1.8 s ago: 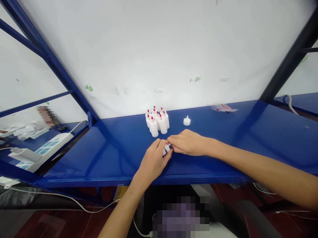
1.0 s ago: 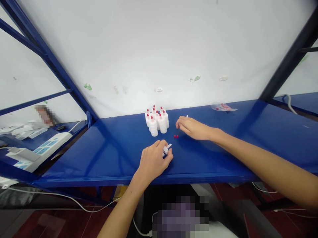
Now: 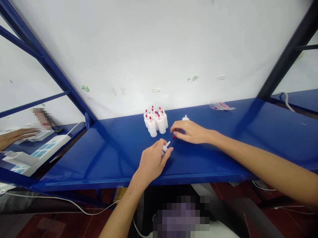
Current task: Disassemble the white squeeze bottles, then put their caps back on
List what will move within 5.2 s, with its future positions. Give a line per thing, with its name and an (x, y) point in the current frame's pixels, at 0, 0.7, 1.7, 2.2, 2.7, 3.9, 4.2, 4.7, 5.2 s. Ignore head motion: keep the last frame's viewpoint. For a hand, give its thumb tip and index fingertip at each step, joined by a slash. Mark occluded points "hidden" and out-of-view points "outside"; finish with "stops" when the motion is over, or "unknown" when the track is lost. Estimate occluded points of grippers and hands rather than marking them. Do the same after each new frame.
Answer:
white nozzle cap: (165, 147) (187, 114) (185, 118) stops
white nozzle cap: hidden (160, 147) (166, 150) (165, 150) (164, 149) (184, 115) stops
small red tip cap: hidden (163, 142) (174, 136) (178, 134) hidden (180, 135) hidden hidden hidden
small red tip cap: hidden hidden hidden hidden hidden (168, 143) (166, 141) (173, 137) (179, 134)
left hand: (171, 149)/(167, 148) (163, 144)/(163, 150) (164, 151)/(168, 152) (170, 150)/(168, 149) (172, 150)/(170, 145) (168, 146)/(167, 149) (167, 148)/(166, 147) (163, 148)/(165, 149) (164, 146)/(165, 142)
right hand: (175, 134)/(172, 135) (187, 108)/(190, 114) (167, 143)/(176, 149) (182, 135)/(185, 135) (168, 145)/(175, 147) (185, 111)/(185, 112) (170, 134)/(172, 132) (165, 143)/(176, 146) (181, 134)/(185, 134)

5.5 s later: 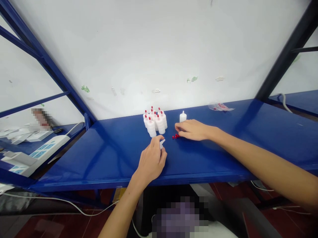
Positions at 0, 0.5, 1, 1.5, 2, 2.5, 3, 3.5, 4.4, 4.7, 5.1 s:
white nozzle cap: (161, 144) (166, 143) (183, 112) (184, 113) (180, 111) stops
white nozzle cap: hidden hidden (151, 124) (151, 127) (158, 143) (160, 149) (161, 147) (164, 146) (187, 118) stops
small red tip cap: hidden hidden (150, 119) (150, 121) (161, 138) (165, 143) (172, 138) (178, 134) (177, 136) hidden hidden
left hand: (162, 148)/(164, 139) (170, 150)/(165, 135) (150, 123)/(148, 123) (153, 127)/(149, 127) (161, 144)/(162, 141) (166, 150)/(168, 150) (164, 147)/(165, 144) (167, 148)/(167, 148) (165, 146)/(164, 151) (165, 146)/(164, 151) (164, 149)/(165, 150)
right hand: (178, 134)/(181, 134) (166, 139)/(173, 144) (184, 108)/(189, 112) (184, 118)/(183, 110) (182, 116)/(182, 117) (166, 147)/(175, 148) (180, 130)/(183, 133) (178, 135)/(182, 136) (187, 113)/(191, 119) (187, 114)/(190, 121) (188, 115)/(190, 119)

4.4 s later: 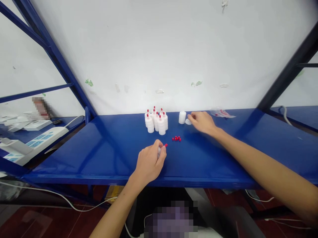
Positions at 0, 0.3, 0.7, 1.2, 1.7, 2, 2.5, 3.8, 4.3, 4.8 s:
white nozzle cap: (160, 151) (161, 151) (161, 150) (163, 148) (162, 149) (162, 148) (164, 150) (189, 117) (187, 114) (190, 114)
small red tip cap: (166, 145) (166, 145) (166, 144) (167, 140) (172, 139) (175, 138) (180, 136) (181, 137) hidden hidden
left hand: (165, 146)/(163, 152) (164, 147)/(163, 152) (163, 150)/(164, 151) (167, 148)/(166, 148) (166, 149)/(166, 152) (167, 149)/(167, 140) (170, 151)/(166, 152) (166, 145)/(166, 141) (169, 149)/(169, 144) (170, 150)/(170, 145)
right hand: (189, 116)/(192, 123) (188, 117)/(191, 124) (190, 118)/(191, 122) (186, 119)/(189, 125) (165, 146)/(174, 150) (173, 131)/(180, 137) (181, 134)/(183, 138) (192, 113)/(191, 116) (190, 114)/(184, 112) unknown

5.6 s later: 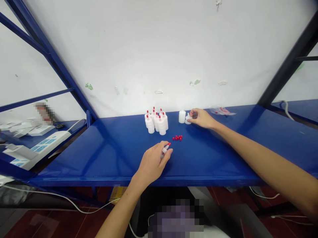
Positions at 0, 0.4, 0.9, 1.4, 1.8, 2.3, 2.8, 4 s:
small red tip cap: (169, 143) (170, 144) (170, 145) (170, 145) (170, 145) (168, 143) hidden (182, 136)
left hand: (171, 150)/(171, 146) (171, 150)/(171, 147) (172, 151)/(172, 146) (171, 150)/(172, 147) (172, 151)/(172, 148) (170, 150)/(170, 148) (169, 150)/(170, 149) (164, 147)/(163, 152)
right hand: (188, 120)/(192, 118) (187, 122)/(192, 121) (186, 123)/(185, 124) (187, 124)/(189, 127) (190, 124)/(189, 123) (171, 141)/(179, 142) (165, 141)/(176, 148) (185, 137)/(186, 137)

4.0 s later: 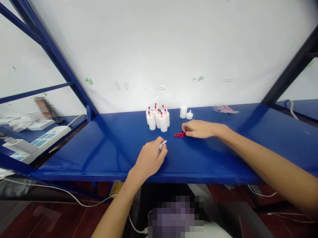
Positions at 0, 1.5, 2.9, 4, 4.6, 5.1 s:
white nozzle cap: (161, 145) (191, 110) (190, 112) (190, 112) hidden hidden
white nozzle cap: hidden (164, 150) (165, 149) (166, 148) (183, 111) (190, 110)
small red tip cap: hidden (168, 145) (172, 144) (186, 136) stops
left hand: (166, 144)/(165, 149) (172, 148)/(170, 152) (172, 150)/(168, 154) (173, 152)/(171, 148) (164, 143)/(166, 141) (167, 145)/(168, 148)
right hand: (187, 134)/(188, 135) (195, 107)/(195, 111) (169, 146)/(176, 149) (179, 131)/(183, 134) (183, 114)/(184, 120) (192, 105)/(193, 108)

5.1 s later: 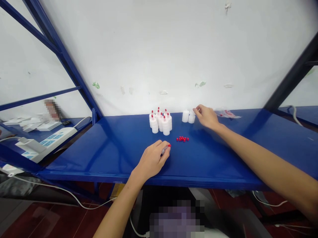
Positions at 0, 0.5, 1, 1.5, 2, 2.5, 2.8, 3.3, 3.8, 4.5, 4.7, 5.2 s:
white nozzle cap: (164, 150) (165, 145) (170, 149) (169, 151) (168, 152) (169, 149) (169, 150) (169, 150) (169, 150) (170, 150) (170, 150) (175, 131)
small red tip cap: (169, 145) (169, 141) (179, 138) (188, 136) hidden hidden hidden hidden hidden (186, 138) (186, 138) hidden
left hand: (169, 148)/(170, 151) (171, 149)/(170, 144) (171, 151)/(172, 153) (177, 155)/(172, 152) (176, 153)/(172, 153) (171, 153)/(174, 147) (173, 154)/(174, 148) (173, 154)/(174, 149) (173, 154)/(173, 148) (173, 154)/(174, 147) (173, 154)/(173, 148) (170, 147)/(167, 136)
right hand: (194, 110)/(195, 112) (174, 139)/(175, 137) (172, 147)/(180, 151) (188, 135)/(193, 137) (191, 138)/(194, 139) (189, 135)/(190, 138) (191, 140)/(187, 138) (192, 136)/(189, 134) (188, 140)/(189, 139) (188, 140)/(188, 140) (186, 135)/(190, 138) (178, 126)/(184, 131)

